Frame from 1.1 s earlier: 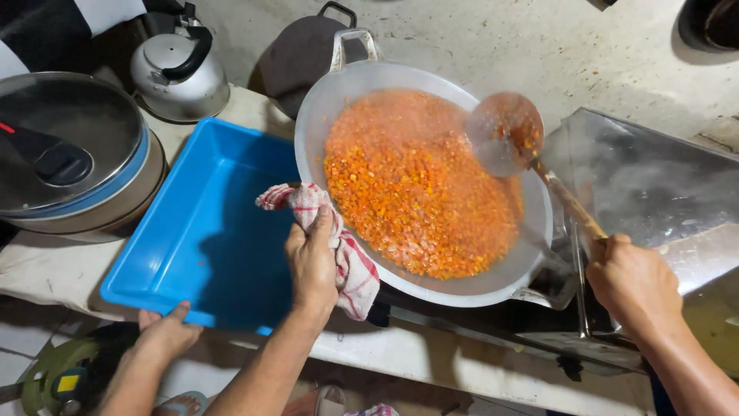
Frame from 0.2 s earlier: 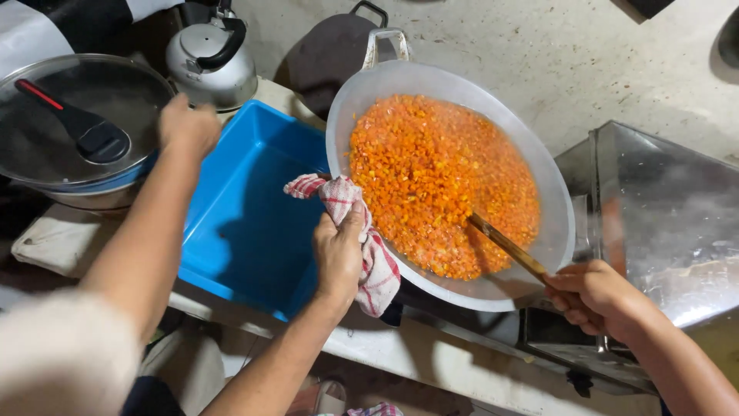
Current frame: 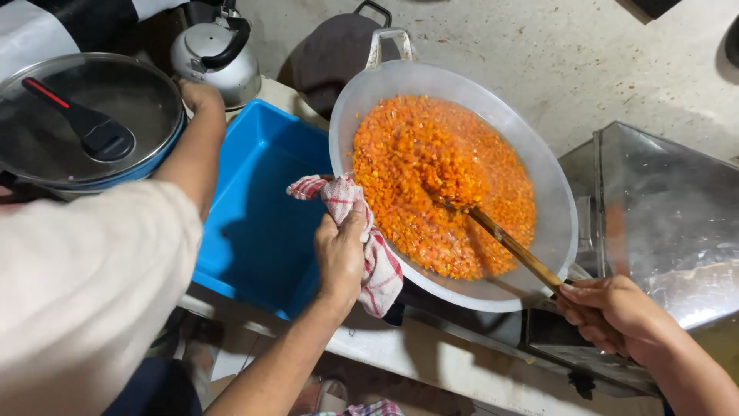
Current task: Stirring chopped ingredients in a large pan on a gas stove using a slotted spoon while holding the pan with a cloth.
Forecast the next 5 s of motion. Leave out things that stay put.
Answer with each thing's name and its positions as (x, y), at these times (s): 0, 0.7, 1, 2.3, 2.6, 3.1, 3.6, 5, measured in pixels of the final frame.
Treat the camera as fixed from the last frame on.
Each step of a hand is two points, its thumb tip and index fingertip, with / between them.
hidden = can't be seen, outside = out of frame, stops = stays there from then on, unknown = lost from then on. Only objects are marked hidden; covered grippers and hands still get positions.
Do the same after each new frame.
slotted spoon with wooden handle: (478, 215) (498, 200) (489, 211) (486, 201) (487, 192) (468, 190) (461, 192) (467, 193)
red and white checked cloth: (366, 240) (368, 241) (367, 240) (140, 315) (222, 310) (218, 320) (201, 329) (174, 326)
blue rectangular plastic tub: (261, 211) (261, 211) (261, 211) (261, 211) (248, 210) (241, 215) (211, 220) (200, 205)
left hand: (358, 203)/(358, 203) (356, 204)/(356, 204) (357, 203)/(358, 202) (116, 281)/(87, 271) (195, 269)/(191, 276) (205, 286)/(190, 287) (186, 295)/(167, 295) (169, 281)/(152, 275)
right hand: (560, 285)/(564, 308) (589, 288)/(585, 308) (575, 292)/(579, 312) (571, 281)/(565, 296) (568, 276)/(562, 292) (553, 274)/(546, 291) (536, 287)/(530, 303) (531, 293)/(521, 311)

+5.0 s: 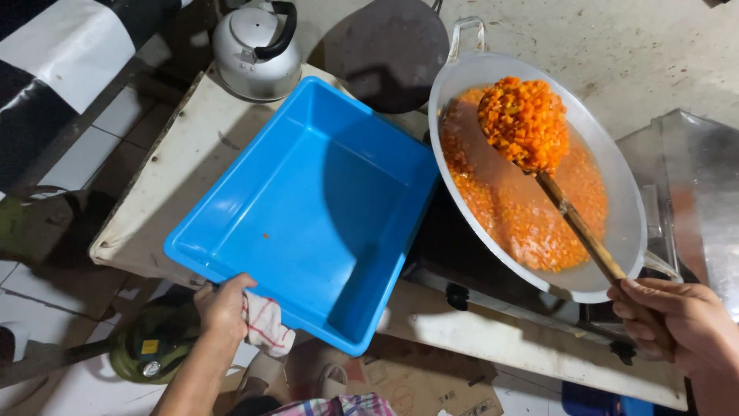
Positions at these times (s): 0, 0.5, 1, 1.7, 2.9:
slotted spoon with wooden handle: (550, 186) (547, 192) (543, 188) (549, 188) (533, 196)
right hand: (622, 281)/(611, 298) (625, 287)/(612, 302) (620, 281)/(610, 297) (625, 281)/(618, 302) (609, 287)/(603, 302)

